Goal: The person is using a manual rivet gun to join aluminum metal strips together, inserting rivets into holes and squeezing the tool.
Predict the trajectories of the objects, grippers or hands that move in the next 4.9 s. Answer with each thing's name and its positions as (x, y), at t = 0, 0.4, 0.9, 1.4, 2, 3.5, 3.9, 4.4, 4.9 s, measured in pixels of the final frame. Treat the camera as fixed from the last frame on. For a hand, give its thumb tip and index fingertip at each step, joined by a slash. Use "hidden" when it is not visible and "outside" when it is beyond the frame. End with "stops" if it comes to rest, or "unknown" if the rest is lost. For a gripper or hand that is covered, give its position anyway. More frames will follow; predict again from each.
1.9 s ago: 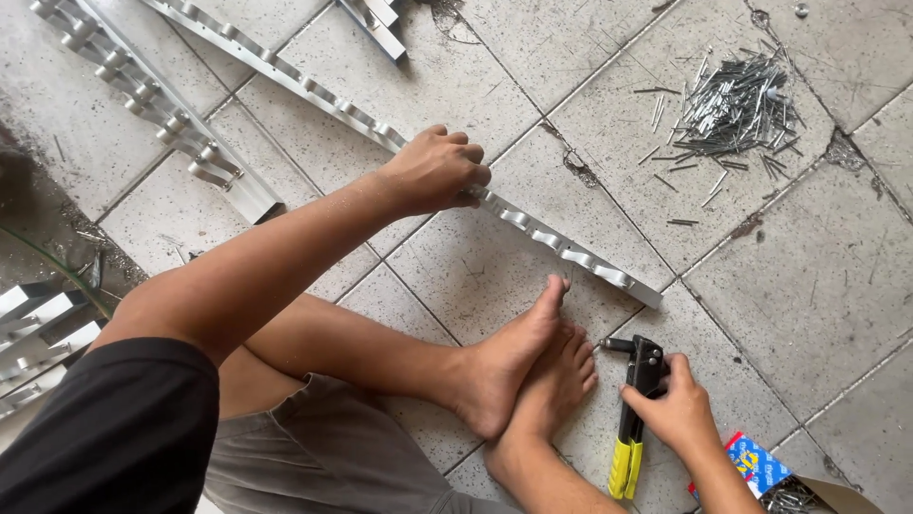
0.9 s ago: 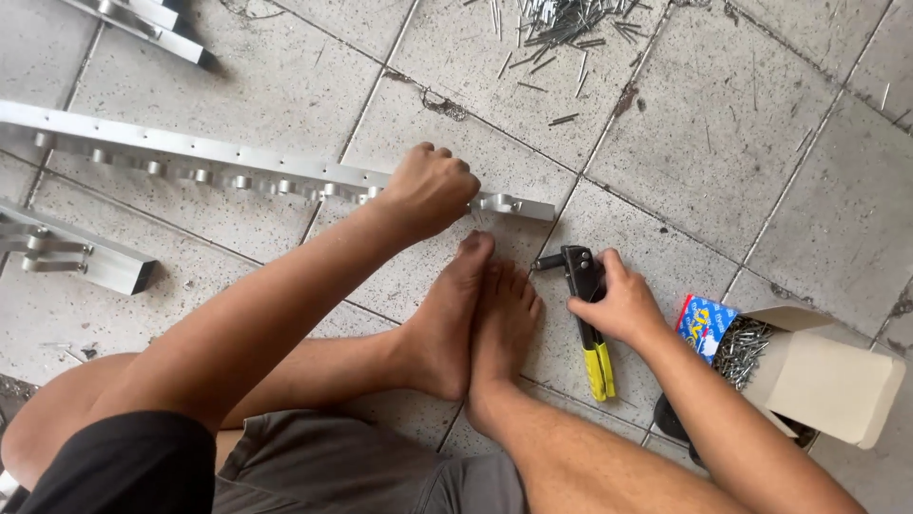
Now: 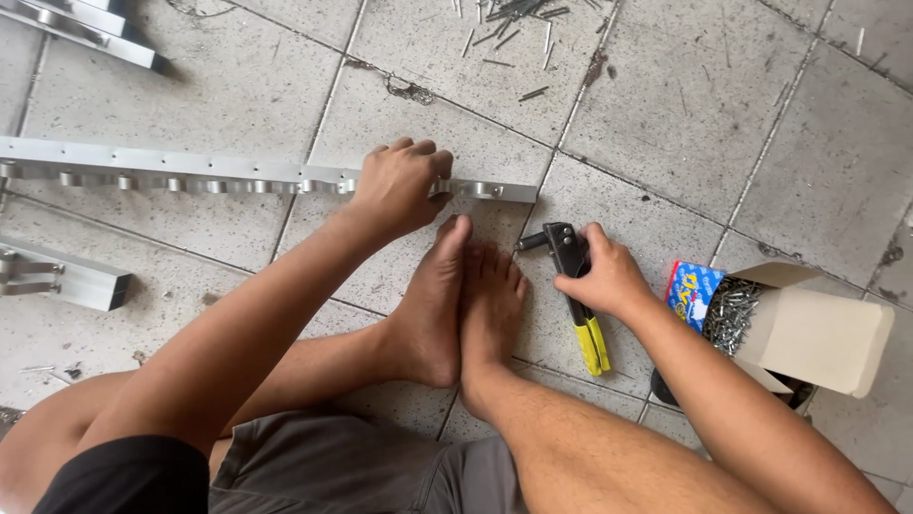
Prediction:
black rivet gun with yellow handles: (576, 293) (649, 231) (547, 206) (583, 288) (546, 273) (554, 247) (530, 268) (529, 269) (546, 243)
long aluminum bar with wavy strip: (264, 173) (325, 174) (325, 174) (325, 174) (325, 174) (325, 174) (286, 172) (288, 168) (302, 169)
small silver rivet: hidden hidden hidden hidden (671, 245) (488, 155) hidden hidden hidden
left hand: (438, 195)/(438, 177) (550, 273)/(532, 201) (492, 287)/(503, 251) (520, 325)/(534, 283) (486, 320)/(495, 289) (503, 288)/(510, 272) (407, 211)/(404, 186) (423, 196)/(418, 196) (412, 187)/(397, 195)
right hand: (557, 279)/(581, 243) (621, 211)/(625, 208) (753, 329)/(766, 320) (755, 311)/(760, 305) (693, 246)/(706, 231) (554, 339)/(534, 292) (544, 286)/(546, 290) (536, 282)/(551, 307) (554, 264)/(598, 257)

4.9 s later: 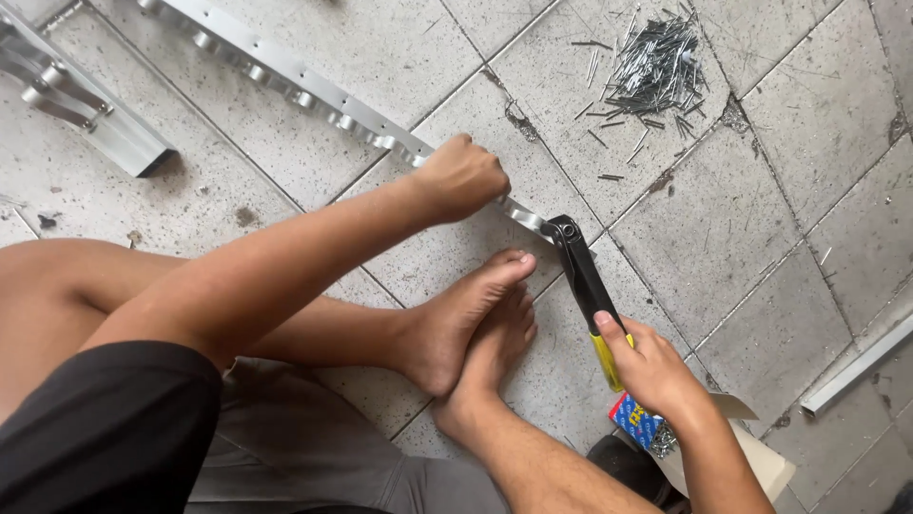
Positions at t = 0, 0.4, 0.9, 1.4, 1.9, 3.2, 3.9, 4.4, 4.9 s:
black rivet gun with yellow handles: (591, 297) (600, 293) (599, 304) (609, 304) (601, 296) (589, 313) (586, 320) (594, 331) (579, 311)
long aluminum bar with wavy strip: (364, 123) (368, 126) (371, 120) (385, 124) (392, 126) (385, 137) stops
left hand: (496, 196)/(478, 196) (486, 188)/(479, 185) (480, 175)/(477, 169) (484, 198)/(491, 172) (481, 194)/(492, 173) (588, 241)/(597, 279) (586, 246)/(597, 284) (590, 251)/(596, 285) (580, 246)/(593, 285)
right hand: (603, 319)/(621, 326) (617, 313)/(626, 328) (614, 309)/(609, 336) (629, 310)/(597, 336) (609, 318)/(631, 327) (587, 371)/(595, 353) (565, 370)/(589, 356) (595, 396)/(610, 402) (554, 365)/(562, 370)

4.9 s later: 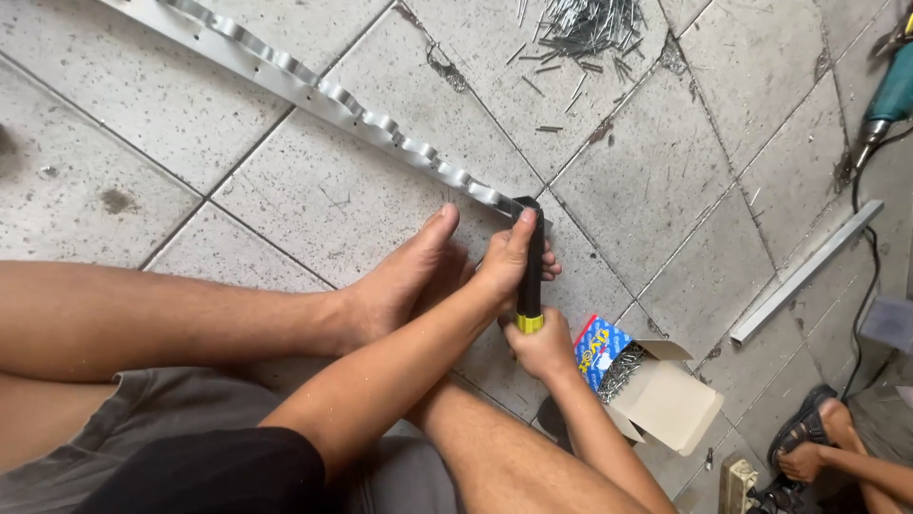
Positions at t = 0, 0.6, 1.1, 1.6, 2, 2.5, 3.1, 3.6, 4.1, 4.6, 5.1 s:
black rivet gun with yellow handles: (529, 274) (632, 294) (613, 383) (628, 334) (627, 372) (621, 372) (538, 305) (527, 290) (544, 284) (520, 275) (526, 290)
small silver rivet: hidden hidden hidden hidden (696, 280) (633, 302) hidden hidden hidden hidden hidden
left hand: (526, 206)/(541, 246) (630, 340)/(635, 290) (578, 419)/(582, 377) (643, 384)/(631, 328) (596, 404)/(597, 361) (585, 401)/(592, 363) (567, 256)/(554, 267) (531, 229)/(527, 236) (529, 226)/(531, 262) (534, 227)/(539, 263) (529, 221)/(539, 258)
right hand: (508, 331)/(516, 335) (619, 405)/(605, 394) (633, 402)/(640, 392) (635, 413)/(633, 411) (686, 311)/(705, 279) (637, 323)/(637, 281) (520, 369)/(510, 336) (519, 344)/(526, 344) (544, 336)/(559, 332) (502, 335)/(511, 329) (522, 357)/(536, 352)

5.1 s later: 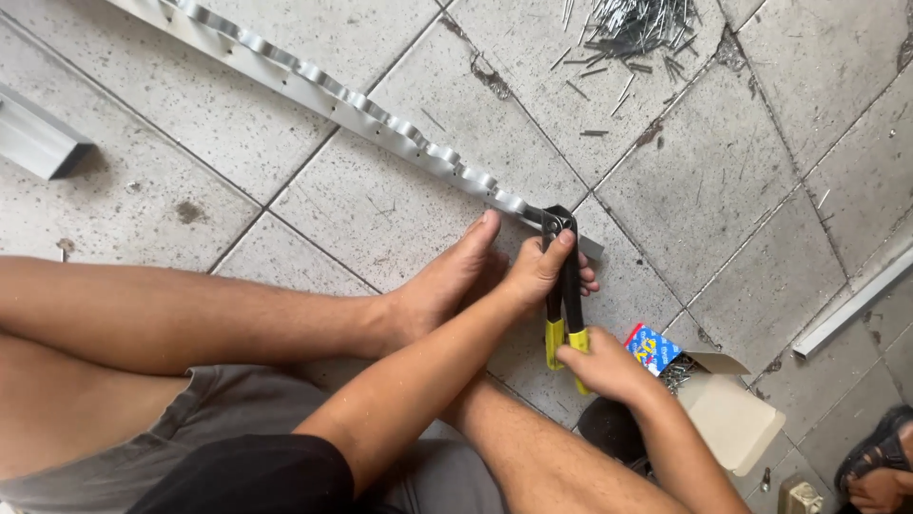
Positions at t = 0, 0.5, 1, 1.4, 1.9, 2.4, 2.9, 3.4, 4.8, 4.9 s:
black rivet gun with yellow handles: (565, 293) (559, 280) (566, 290) (565, 292) (566, 279) (569, 293) (564, 279) (637, 301) (638, 347) (635, 347)
left hand: (570, 224)/(579, 261) (555, 219)/(575, 262) (549, 222)/(574, 269) (552, 224)/(571, 269) (554, 215)/(579, 262) (557, 223)/(574, 266) (551, 220)/(573, 264) (652, 315)/(639, 287) (625, 380)/(608, 339) (620, 382)/(599, 342)
right hand: (560, 359)/(574, 356) (539, 333)/(555, 342) (545, 356)/(566, 356) (568, 364)/(583, 358) (547, 337)/(559, 337) (558, 360)/(572, 359) (539, 329)/(549, 337) (619, 384)/(609, 372) (668, 413)/(670, 405) (651, 397)/(664, 399)

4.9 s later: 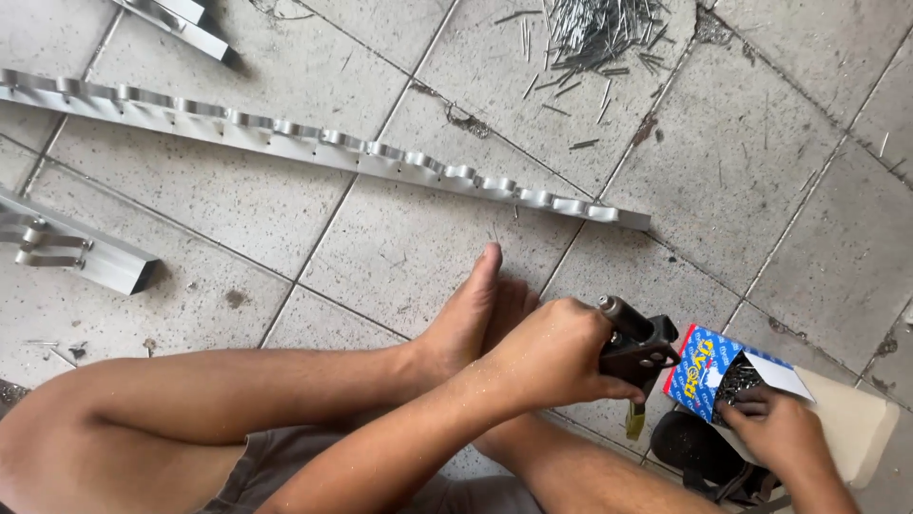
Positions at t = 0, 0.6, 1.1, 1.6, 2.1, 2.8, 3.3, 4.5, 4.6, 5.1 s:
black rivet gun with yellow handles: (636, 357) (353, 240) (133, 247) (367, 274) (459, 226) (601, 224) (518, 272) (557, 275) (564, 270) (554, 275)
small silver rivet: hidden hidden (722, 362) (479, 271) (555, 147) (550, 138) hidden hidden hidden hidden
left hand: (625, 395)/(598, 356) (402, 294)/(364, 238) (107, 412)/(85, 357) (409, 285)/(405, 296) (445, 258)/(476, 229) (616, 162)/(611, 204) (527, 228)/(518, 256) (524, 208)/(541, 245) (537, 209)/(542, 262) (540, 221)/(525, 280)
right hand: (724, 411)/(744, 412) (440, 329)/(464, 317) (724, 385)/(703, 367) (482, 264)/(475, 251) (563, 147)/(551, 141) (572, 327)/(550, 284) (503, 341)/(517, 337) (565, 326)/(585, 330) (570, 324)/(574, 327) (546, 329)/(553, 340)

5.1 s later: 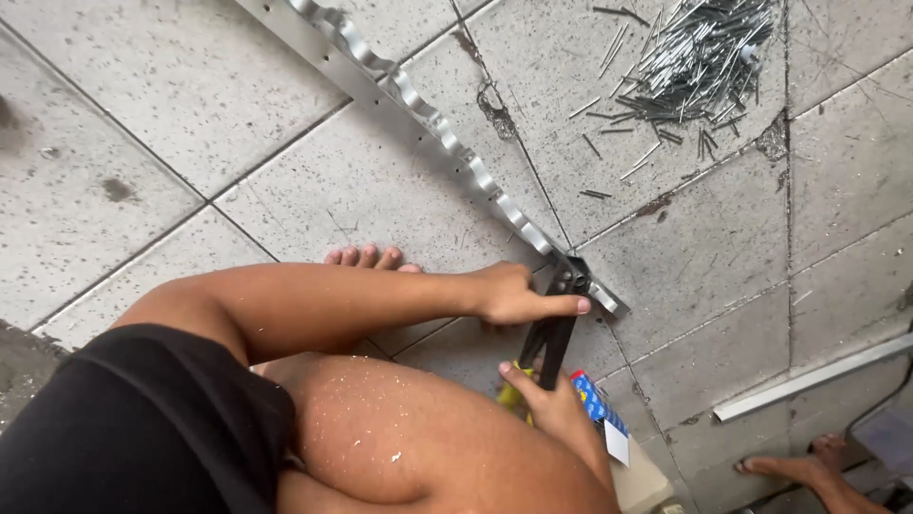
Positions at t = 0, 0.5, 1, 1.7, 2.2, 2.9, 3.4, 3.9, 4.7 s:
black rivet gun with yellow handles: (548, 336) (530, 313) (519, 322) (518, 309) (524, 308) (535, 327) (540, 319) (545, 299) (529, 308)
left hand: (580, 305)/(521, 331) (584, 308)/(579, 312) (572, 300)/(552, 310) (564, 300)/(547, 300) (570, 305)/(553, 308) (582, 290)/(558, 292) (606, 282)/(577, 294) (608, 264)/(582, 282) (599, 276)/(567, 287)
right hand: (510, 372)/(507, 377) (472, 419)/(476, 406) (466, 375)/(478, 348) (462, 329)/(466, 321) (473, 322)/(471, 323) (520, 402)/(515, 370) (493, 346)/(491, 330) (495, 319)/(496, 327) (472, 345)/(483, 332)

